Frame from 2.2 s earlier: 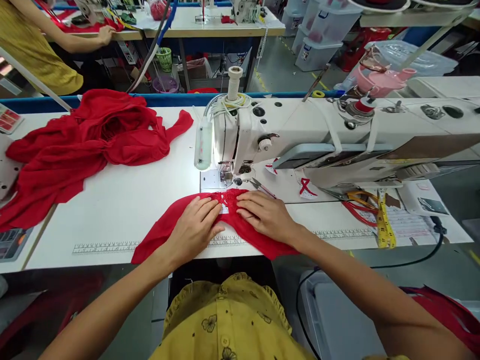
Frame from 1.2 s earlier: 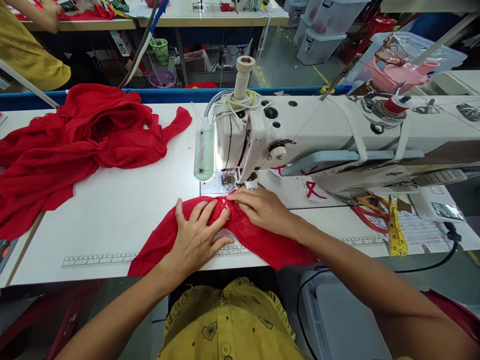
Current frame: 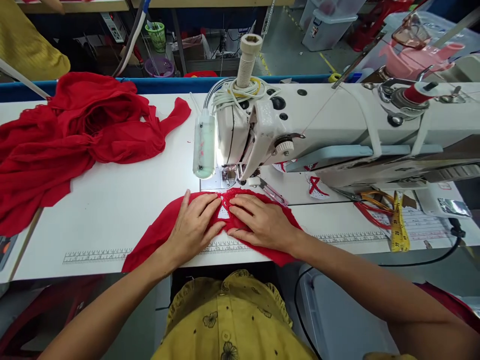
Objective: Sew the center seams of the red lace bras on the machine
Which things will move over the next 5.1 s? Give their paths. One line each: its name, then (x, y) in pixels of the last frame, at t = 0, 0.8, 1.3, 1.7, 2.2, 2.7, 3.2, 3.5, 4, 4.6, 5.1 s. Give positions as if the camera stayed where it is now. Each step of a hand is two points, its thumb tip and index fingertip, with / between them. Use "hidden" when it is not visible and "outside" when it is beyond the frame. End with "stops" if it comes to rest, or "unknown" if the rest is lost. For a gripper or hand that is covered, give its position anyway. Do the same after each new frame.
left hand: (220, 220)/(223, 200) (216, 215)/(227, 201) (215, 215)/(227, 201) (217, 213)/(223, 199) (214, 213)/(226, 201) stops
right hand: (230, 230)/(228, 208) (231, 221)/(227, 199) stops

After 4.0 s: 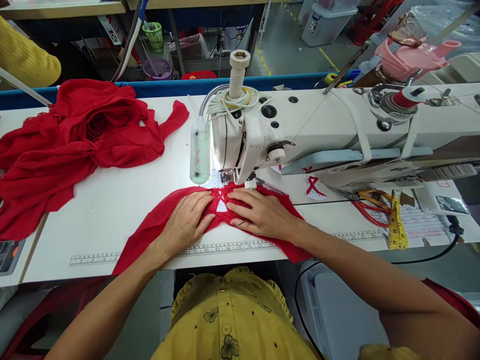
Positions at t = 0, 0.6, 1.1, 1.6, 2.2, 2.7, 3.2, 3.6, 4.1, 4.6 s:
left hand: (213, 214)/(215, 198) (212, 214)/(215, 198) (212, 214)/(216, 197) (218, 218)/(221, 199) (220, 218)/(223, 198) (222, 222)/(224, 200) (225, 228)/(227, 206) stops
right hand: (233, 220)/(228, 207) (233, 221)/(228, 208) (233, 220)/(229, 208) (233, 221)/(229, 207) (233, 220)/(229, 207) (240, 202)/(229, 197) (240, 194)/(222, 191) (234, 199)/(223, 191) (240, 198)/(222, 190) (234, 199)/(223, 191)

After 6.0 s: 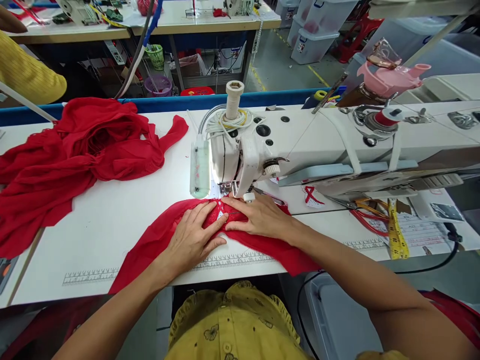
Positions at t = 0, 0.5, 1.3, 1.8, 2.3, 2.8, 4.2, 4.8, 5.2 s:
left hand: (223, 239)/(226, 216) (223, 238)/(226, 216) (223, 240)/(226, 216) (222, 241)/(226, 216) (223, 241)/(227, 216) (222, 241)/(226, 216) (216, 203)/(214, 199) (221, 208)/(215, 204) (224, 211)/(215, 208)
right hand: (226, 226)/(222, 198) (245, 211)/(224, 202) (228, 228)/(224, 201) (228, 229)/(224, 201) (228, 229)/(224, 200) (227, 228)/(223, 200) (246, 223)/(228, 216) (241, 223)/(226, 216) (240, 224)/(226, 218)

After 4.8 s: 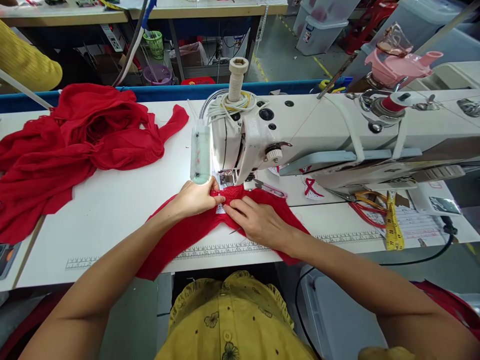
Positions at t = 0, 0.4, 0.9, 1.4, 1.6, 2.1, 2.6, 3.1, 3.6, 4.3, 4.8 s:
red lace bra piece with white center patch: (221, 207) (222, 208) (223, 214) (215, 263) (215, 260) (215, 261) (216, 262) (214, 262) (191, 273) (127, 200) (149, 199)
thin metal tweezers: (235, 231) (235, 232) (245, 243) (263, 262) (260, 268) (252, 282) (242, 286) (237, 282) (229, 231) (198, 214) (222, 214)
left hand: (221, 198)/(215, 194) (225, 201)/(216, 198) (224, 205)/(209, 206) (197, 233)/(208, 232) (196, 239)/(208, 236) (197, 245)/(210, 246) (212, 245)/(212, 248) (205, 239)/(215, 239) (196, 247)/(192, 249) (172, 221)/(179, 225) (218, 230)/(209, 213)
right hand: (241, 213)/(226, 206) (240, 214)/(226, 208) (243, 209)/(244, 186) (238, 266)/(230, 259) (231, 241)/(224, 229) (230, 243)/(218, 241) (230, 238)/(220, 236) (229, 238)/(220, 237) (208, 246)/(207, 250) (182, 193)/(175, 199) (207, 196)/(200, 196)

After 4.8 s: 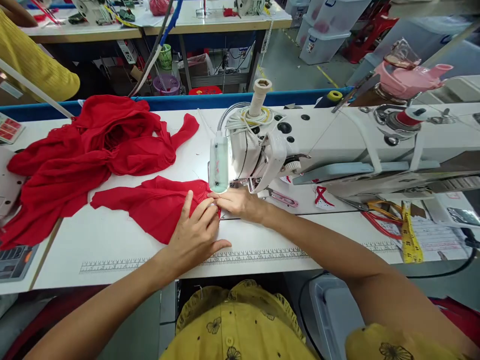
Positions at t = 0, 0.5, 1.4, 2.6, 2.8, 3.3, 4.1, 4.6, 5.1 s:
red lace bra piece with white center patch: (163, 205) (173, 196) (177, 189) (176, 187) stops
thin metal tweezers: (232, 221) (256, 222) (246, 220) (247, 218) (244, 219) (241, 224) stops
left hand: (229, 238)/(220, 220) (229, 224)/(232, 207) (227, 213)/(232, 201) (233, 210)/(232, 193) (226, 204)/(235, 195) (224, 208)/(236, 201) (224, 206)/(235, 197) (221, 208)/(234, 199) (222, 205)/(231, 195)
right hand: (218, 203)/(211, 203) (261, 207)/(239, 201) (255, 208)/(237, 201) (248, 201)/(240, 201) (249, 200)/(233, 195) (242, 207)/(234, 200) (244, 207)/(234, 199) (247, 207)/(234, 201) (248, 208)/(236, 200)

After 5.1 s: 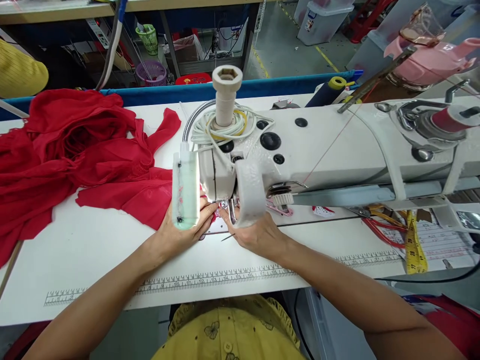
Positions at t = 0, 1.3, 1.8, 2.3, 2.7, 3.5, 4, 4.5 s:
red lace bra piece with white center patch: (149, 198) (147, 195) (145, 192) (136, 205) (132, 215) (223, 262) (223, 255) (221, 249)
thin metal tweezers: (227, 237) (226, 237) (228, 230) (229, 228) (230, 237) hidden hidden (242, 274)
left hand: (206, 217)/(217, 206) (208, 215)/(212, 211) (204, 204)/(199, 213) (196, 225)/(203, 211) (181, 224)/(182, 222) (178, 240)/(180, 218) (223, 276)/(229, 251) (221, 266)/(227, 249)
right hand: (236, 220)/(222, 211) (233, 219)/(222, 211) (233, 217)/(228, 215) (232, 217)/(222, 206) (230, 226)/(223, 223) (273, 251)/(261, 235) (253, 247)/(237, 243) (239, 263)/(232, 250)

